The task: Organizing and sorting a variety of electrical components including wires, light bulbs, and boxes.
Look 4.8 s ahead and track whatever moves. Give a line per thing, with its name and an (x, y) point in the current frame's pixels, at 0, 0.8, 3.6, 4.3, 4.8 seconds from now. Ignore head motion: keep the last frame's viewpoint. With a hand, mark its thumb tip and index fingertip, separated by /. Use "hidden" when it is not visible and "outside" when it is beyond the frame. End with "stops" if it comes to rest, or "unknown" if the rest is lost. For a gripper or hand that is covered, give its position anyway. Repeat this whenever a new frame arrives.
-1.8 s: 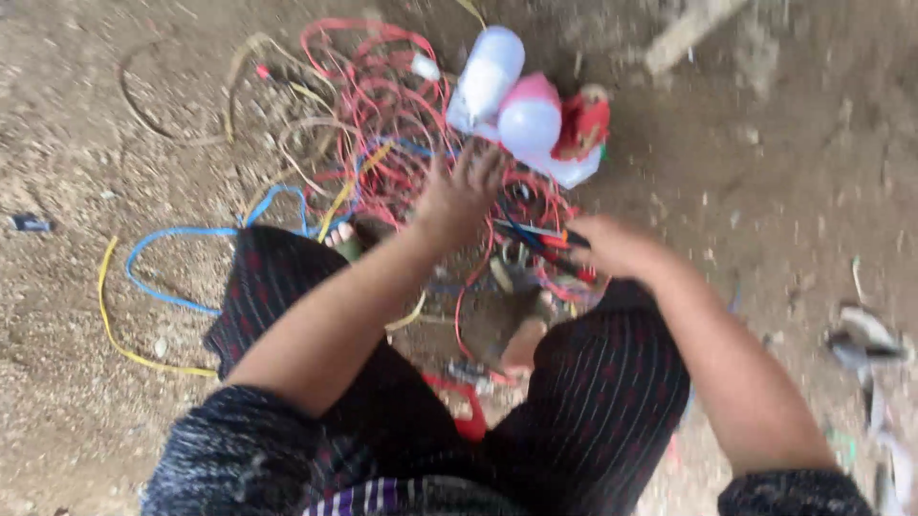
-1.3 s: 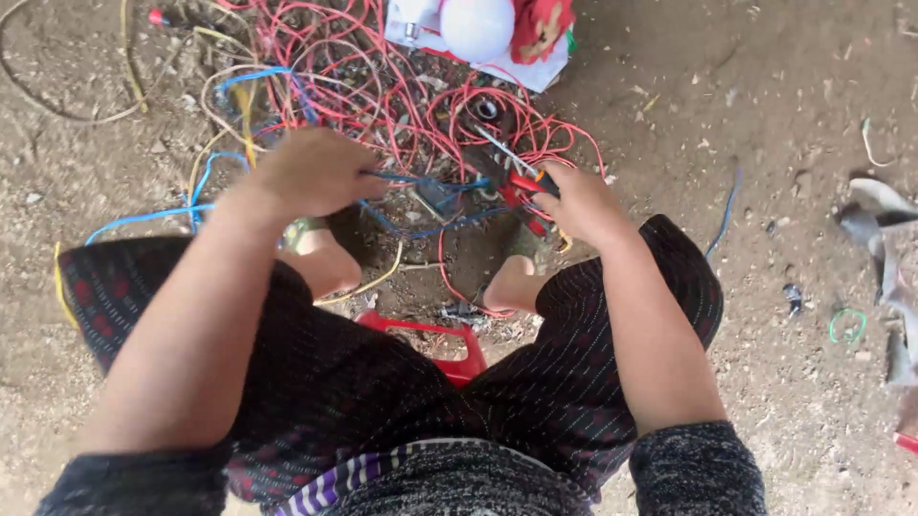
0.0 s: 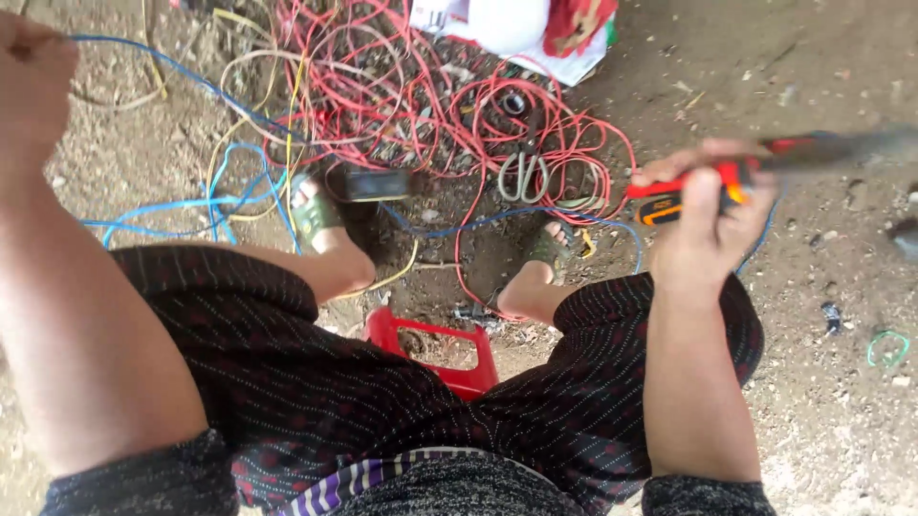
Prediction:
red and black pliers: (775, 158) (478, 219) (607, 71) (593, 75) (597, 81)
orange and black screwdriver: (703, 202) hidden hidden hidden (616, 94)
long blue wire: (122, 44) (217, 186) stops
left hand: (79, 38)/(59, 44) (511, 259)/(473, 249) unknown
right hand: (699, 170)/(708, 149) (500, 254)/(495, 246) (608, 57)/(619, 49) (594, 64)/(619, 45) (606, 107)/(622, 88)

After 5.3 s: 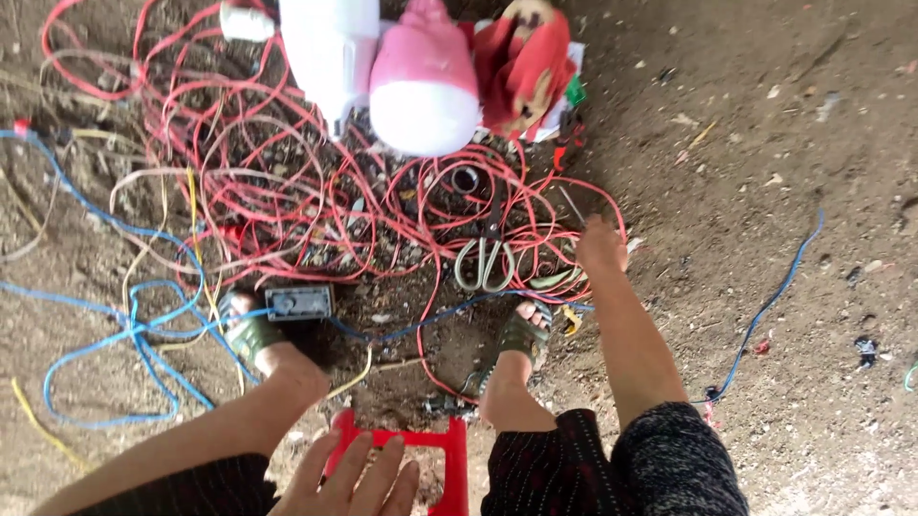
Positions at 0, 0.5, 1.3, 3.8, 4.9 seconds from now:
orange and black screwdriver: (581, 216) (539, 254) (460, 325) (543, 237) (554, 190)
grey-handled scissors: (488, 249) (488, 249) (439, 327) (445, 298) (445, 298)
tangled red wire: (359, 193) (359, 193) (358, 267) (350, 228) (350, 228)
left hand: (413, 494)/(407, 467) outside/(411, 488) outside/(418, 509) unknown
right hand: (590, 246)/(590, 221) (514, 226)/(499, 178) (442, 338)/(450, 337) (532, 234)/(532, 215) (544, 210)/(543, 192)

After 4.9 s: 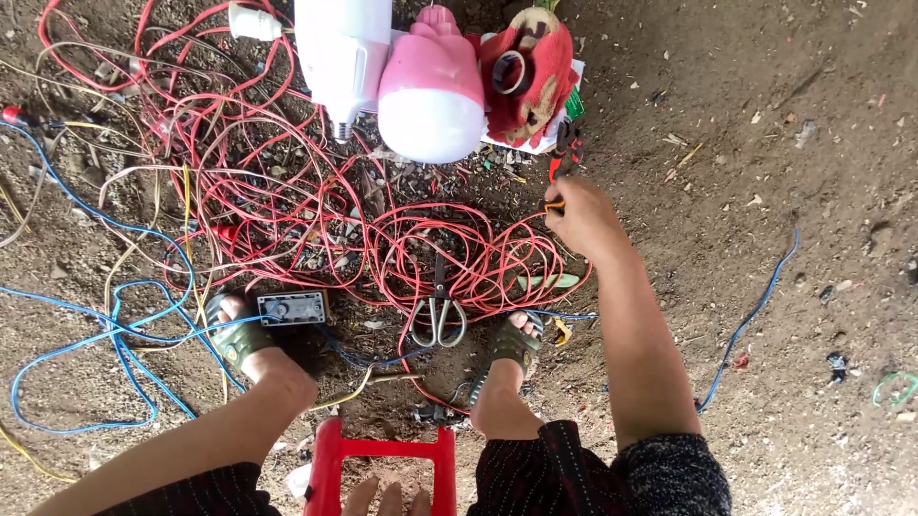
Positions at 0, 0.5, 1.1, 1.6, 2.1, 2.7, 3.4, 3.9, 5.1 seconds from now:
orange and black screwdriver: (555, 205) (544, 164) (547, 144) (549, 151) stops
short yellow wire: (351, 394) (351, 394) (351, 394) (351, 394) (351, 394) (347, 412) (373, 497) outside outside
right hand: (549, 224)/(548, 207) (533, 173)/(541, 155) (524, 178)/(540, 150) (477, 331)/(469, 275) (496, 358)/(481, 340) (352, 407)/(352, 406) (370, 484)/(385, 474) outside outside

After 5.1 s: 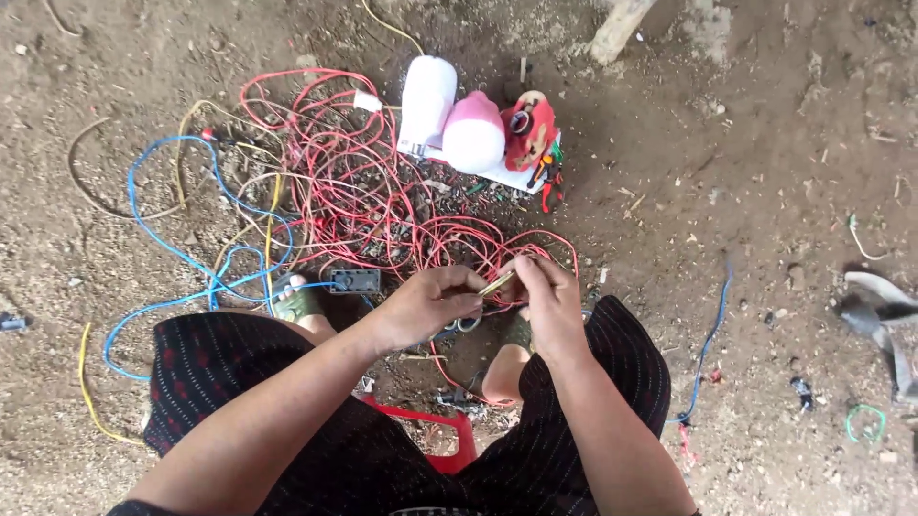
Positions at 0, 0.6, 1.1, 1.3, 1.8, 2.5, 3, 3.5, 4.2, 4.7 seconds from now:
grey-handled scissors: (465, 318) (465, 318) (465, 318) (465, 318) (465, 318) (465, 318) (464, 293) (462, 318) (499, 244) (482, 254)
short yellow wire: (495, 284) (487, 279) (479, 275) (474, 271) (474, 267) (334, 184) (344, 197) (373, 126) (480, 140) (399, 120)
left hand: (478, 301)/(490, 293) (471, 297)/(485, 287) (462, 289)/(472, 288) (461, 288)/(476, 293) (461, 290)/(467, 285) (350, 191)/(359, 188) (362, 165)/(376, 160) (320, 179)/(351, 156) (421, 245)/(394, 191) (379, 132)/(407, 190)
right hand: (523, 258)/(504, 269) (498, 269)/(495, 273) (494, 267)/(492, 268) (502, 259)/(496, 244) (481, 274)/(476, 266) (469, 299)/(465, 290) (450, 292)/(472, 266) (454, 284)/(456, 293) (427, 300)/(458, 234) (431, 273)/(456, 222)

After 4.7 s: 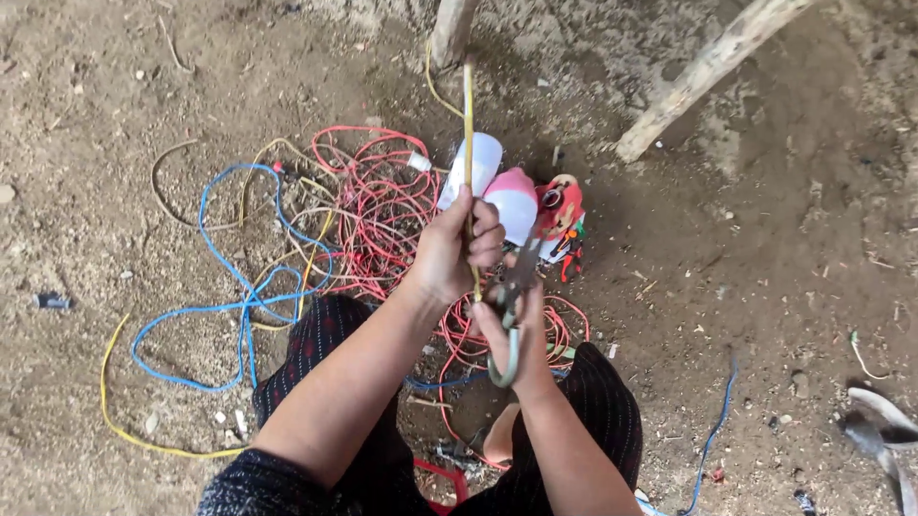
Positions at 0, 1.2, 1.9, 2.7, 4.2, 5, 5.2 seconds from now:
grey-handled scissors: (509, 305) (436, 359) (430, 355) (436, 364) (438, 359) (470, 349) (460, 348)
short yellow wire: (469, 179) (378, 139) (389, 136) (382, 154) (418, 172) (523, 209) (523, 197)
left hand: (462, 184)/(478, 232) (376, 160)/(410, 178) (387, 158)/(424, 175) (384, 176)/(417, 197) (407, 203)/(428, 229) (418, 258)/(430, 250) (421, 259)/(434, 253)
right hand: (481, 304)/(507, 266) (487, 359)/(407, 377) (483, 356)/(408, 372) (483, 349)/(412, 380) (470, 347)/(420, 383) (504, 328)/(438, 359) (463, 367)/(437, 359)

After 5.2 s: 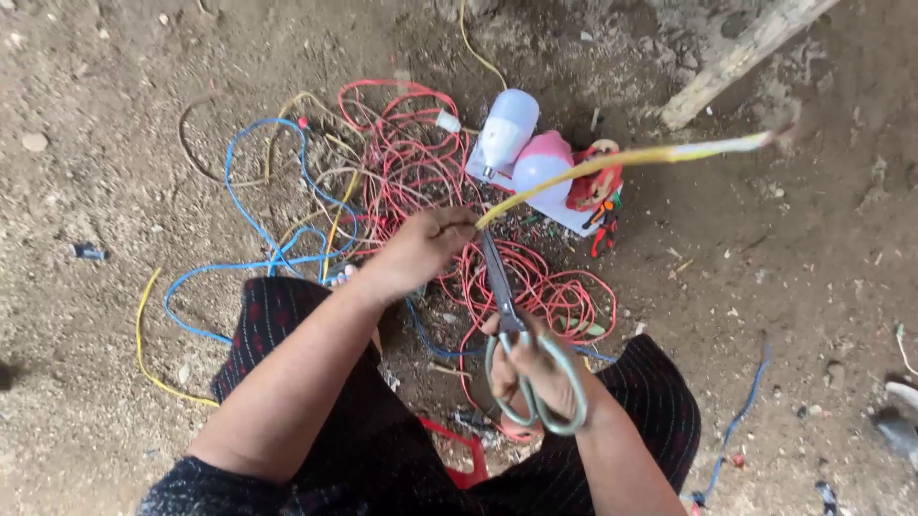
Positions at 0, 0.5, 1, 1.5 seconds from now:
grey-handled scissors: (515, 330) (498, 351) (546, 288) (550, 289)
short yellow wire: (588, 168) (531, 88) (575, 115) (585, 132)
left hand: (471, 232)/(483, 225) (444, 190)/(462, 192) (481, 227)/(501, 233) (497, 252)/(496, 250)
right hand: (517, 350)/(485, 338) (559, 374)/(455, 330) (536, 321)/(551, 258) (540, 309)/(552, 253)

